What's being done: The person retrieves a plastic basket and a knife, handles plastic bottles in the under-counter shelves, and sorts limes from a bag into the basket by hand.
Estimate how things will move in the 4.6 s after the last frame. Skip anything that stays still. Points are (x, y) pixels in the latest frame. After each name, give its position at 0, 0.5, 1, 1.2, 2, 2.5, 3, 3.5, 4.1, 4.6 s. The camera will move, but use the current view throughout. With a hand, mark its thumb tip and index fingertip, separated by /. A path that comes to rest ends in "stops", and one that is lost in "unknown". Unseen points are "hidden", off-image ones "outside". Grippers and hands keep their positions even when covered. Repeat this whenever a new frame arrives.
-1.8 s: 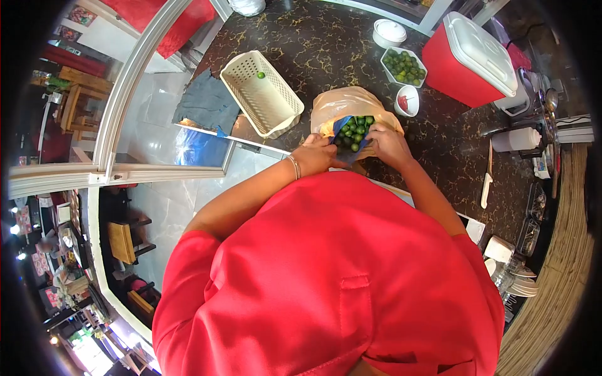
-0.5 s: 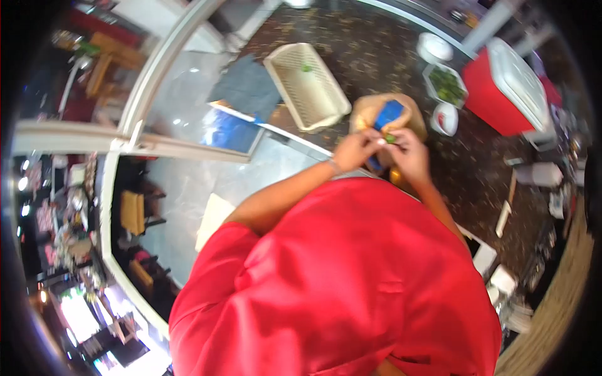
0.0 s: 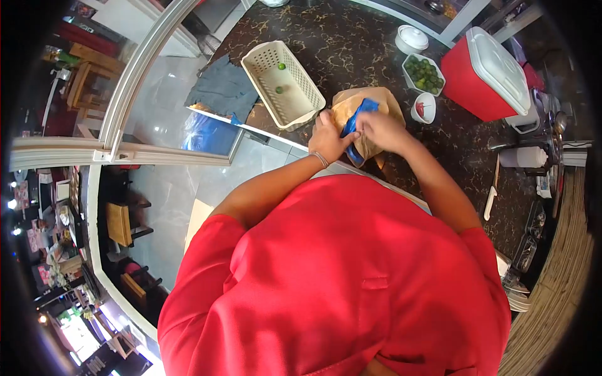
orange and blue plastic bag of limes: (367, 122) (371, 122) (378, 107) (380, 115) (370, 121) (369, 120) (372, 118) (369, 117) (373, 118) (375, 117)
left hand: (349, 136)/(333, 117) (342, 125)/(336, 113) (346, 83)/(357, 87) (356, 114)/(342, 97) (345, 136)/(334, 101) (347, 133)/(334, 98) (350, 119)/(343, 98) (345, 120)/(340, 99) (346, 119)/(351, 107) (356, 120)/(356, 110)
right hand: (364, 130)/(362, 127) (368, 145)/(367, 136) (399, 126)/(393, 122) (405, 139)/(400, 135) (367, 141)/(364, 124) (388, 112)/(386, 105) (393, 122)/(389, 113) (379, 120)/(378, 105) (384, 118)/(381, 108) (382, 124)/(383, 114)

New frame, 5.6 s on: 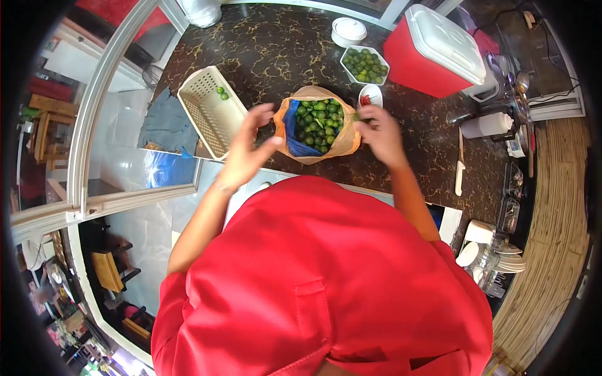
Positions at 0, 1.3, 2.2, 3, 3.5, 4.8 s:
right hand: (357, 125)/(361, 114) (272, 52)/(262, 51) (308, 143)/(304, 130) (318, 125)/(319, 107) (300, 143)/(292, 116) (320, 110)/(309, 101)

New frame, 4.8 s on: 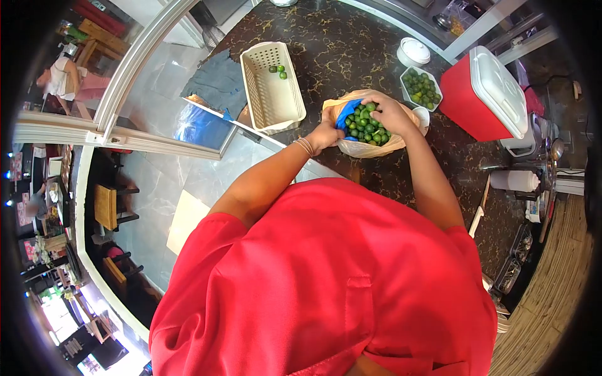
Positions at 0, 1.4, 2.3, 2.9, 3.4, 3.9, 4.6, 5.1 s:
orange and blue plastic bag of limes: (369, 124) (359, 125) (366, 111) (362, 119) (361, 126) (366, 126) (355, 123) (355, 123)
small green lime: hidden hidden hidden hidden hidden (299, 99) (297, 111) (292, 113)
left hand: (342, 135)/(333, 109) (338, 142)/(332, 107) (353, 134)/(349, 120) (291, 90)/(283, 78) (351, 147)/(348, 131) (351, 156)/(352, 138) (103, 182)/(102, 164) unknown
right hand: (371, 116)/(364, 104) (347, 106)/(348, 104) (371, 146)/(370, 133) (366, 152)/(366, 137) (374, 152)/(377, 142) (292, 108)/(290, 97) (293, 118)/(291, 110) (290, 119)/(289, 112)

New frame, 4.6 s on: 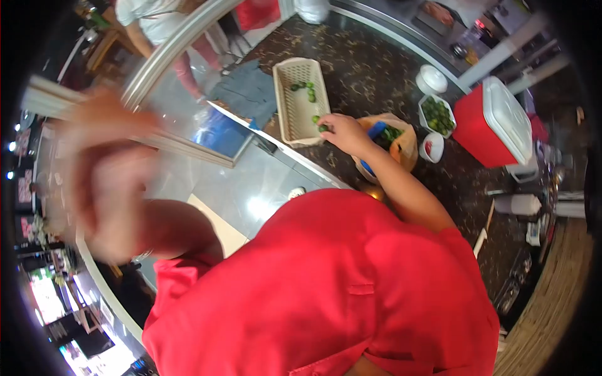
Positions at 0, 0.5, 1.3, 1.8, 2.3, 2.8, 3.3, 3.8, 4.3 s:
orange and blue plastic bag of limes: (387, 146) (387, 146) (397, 149) (396, 149) (397, 138) (395, 145) (392, 143) (392, 145) (379, 147)
right hand: (323, 134)/(321, 126) (320, 135)/(319, 128) (406, 166)/(414, 147) (403, 165)/(423, 166) (410, 151)/(414, 146) (418, 162)/(420, 156) (385, 174)/(394, 171) (382, 142)/(385, 131) (329, 106)/(327, 95)

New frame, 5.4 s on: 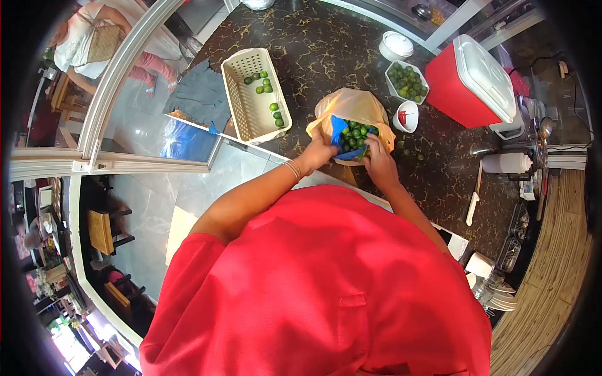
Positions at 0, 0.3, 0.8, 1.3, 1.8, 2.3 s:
small green lime: hidden hidden (354, 137) (355, 130) (355, 116) (258, 81)
left hand: (339, 147)/(322, 127) (345, 149)/(341, 147) stops
right hand: (368, 157)/(367, 146) (371, 157)/(368, 150) (355, 145)/(358, 137) (359, 133)/(356, 125) (358, 119)/(355, 109) (371, 158)/(365, 148)

